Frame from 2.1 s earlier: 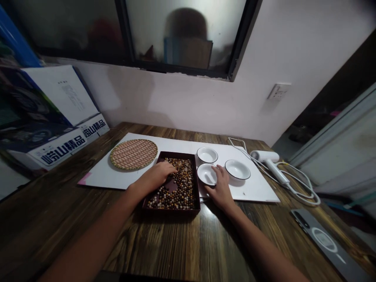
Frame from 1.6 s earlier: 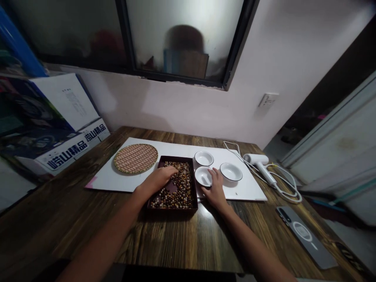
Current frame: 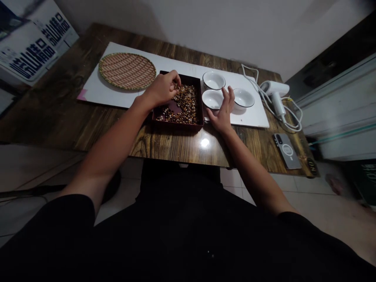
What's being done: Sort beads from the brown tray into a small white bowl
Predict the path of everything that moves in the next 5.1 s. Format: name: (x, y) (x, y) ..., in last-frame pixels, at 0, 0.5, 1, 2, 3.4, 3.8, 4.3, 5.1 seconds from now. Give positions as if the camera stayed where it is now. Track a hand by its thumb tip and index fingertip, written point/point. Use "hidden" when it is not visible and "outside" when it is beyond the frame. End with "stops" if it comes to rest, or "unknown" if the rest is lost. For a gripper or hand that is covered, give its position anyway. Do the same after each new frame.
left hand: (178, 92)/(179, 87) (182, 97)/(176, 97) (178, 92)/(172, 97) (178, 101)/(181, 89) (173, 100)/(178, 102) (176, 100)/(181, 91) (176, 98)/(180, 93) (173, 97)/(177, 98)
right hand: (209, 109)/(223, 86) (205, 108)/(204, 94) (183, 104)/(183, 89) (186, 103)/(184, 102) stops

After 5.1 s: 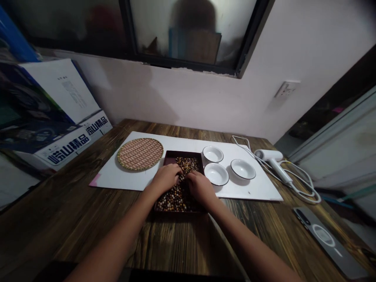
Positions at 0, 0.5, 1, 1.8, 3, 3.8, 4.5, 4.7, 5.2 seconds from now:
left hand: (177, 176)/(182, 175) (178, 175)/(183, 175) (178, 174)/(182, 175) (179, 175)/(184, 170) (179, 175)/(182, 175) (178, 164)/(181, 164) (177, 160)/(171, 169) (176, 160)/(163, 173) (173, 158)/(162, 170)
right hand: (190, 180)/(186, 181) (190, 180)/(183, 180) (190, 180)/(184, 180) (191, 179)/(183, 179) (189, 181)/(183, 181) (185, 184)/(182, 183) (190, 174)/(188, 170) (192, 173)/(191, 169) (187, 175)/(189, 180)

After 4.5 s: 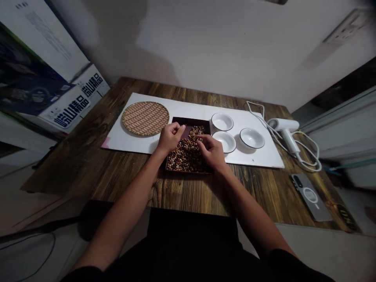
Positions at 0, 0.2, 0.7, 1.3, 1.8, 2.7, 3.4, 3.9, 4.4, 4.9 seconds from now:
left hand: (185, 127)/(178, 135) (183, 127)/(171, 139) (181, 124)/(169, 136) (180, 125)/(169, 136) (179, 124)/(168, 135) (164, 115)/(176, 134) (203, 153)/(216, 132) (203, 147)/(213, 152) (171, 110)/(209, 110) (120, 140)/(180, 127)
right hand: (198, 142)/(196, 137) (201, 140)/(199, 136) (195, 142)/(196, 146) (191, 147)/(196, 146) (195, 143)/(196, 152) (211, 132)/(195, 138) (219, 129)/(208, 120) (196, 148)/(190, 135) (189, 160)/(182, 118) (212, 143)/(207, 131)

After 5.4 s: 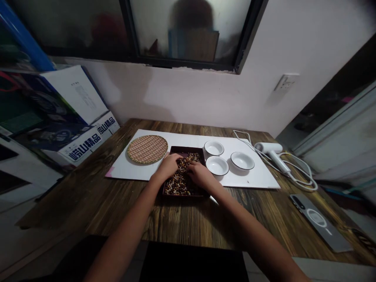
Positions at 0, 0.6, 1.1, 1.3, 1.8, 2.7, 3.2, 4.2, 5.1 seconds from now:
small dark bead: hidden (210, 160) (216, 166) stops
right hand: (189, 172)/(187, 173) (210, 162)/(209, 154) (194, 185)/(186, 189) (192, 185)/(185, 185) (191, 185)/(187, 180) (197, 185)/(188, 186) (190, 187)/(186, 182) (193, 189)/(186, 189) (190, 183)/(189, 184)

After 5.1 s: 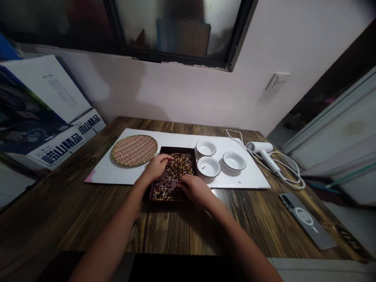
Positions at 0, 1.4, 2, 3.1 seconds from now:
small dark bead: hidden (189, 169) (203, 172) (203, 172)
right hand: (179, 187)/(178, 188) (192, 173)/(186, 170) (184, 190)/(180, 192) (188, 184)/(178, 186)

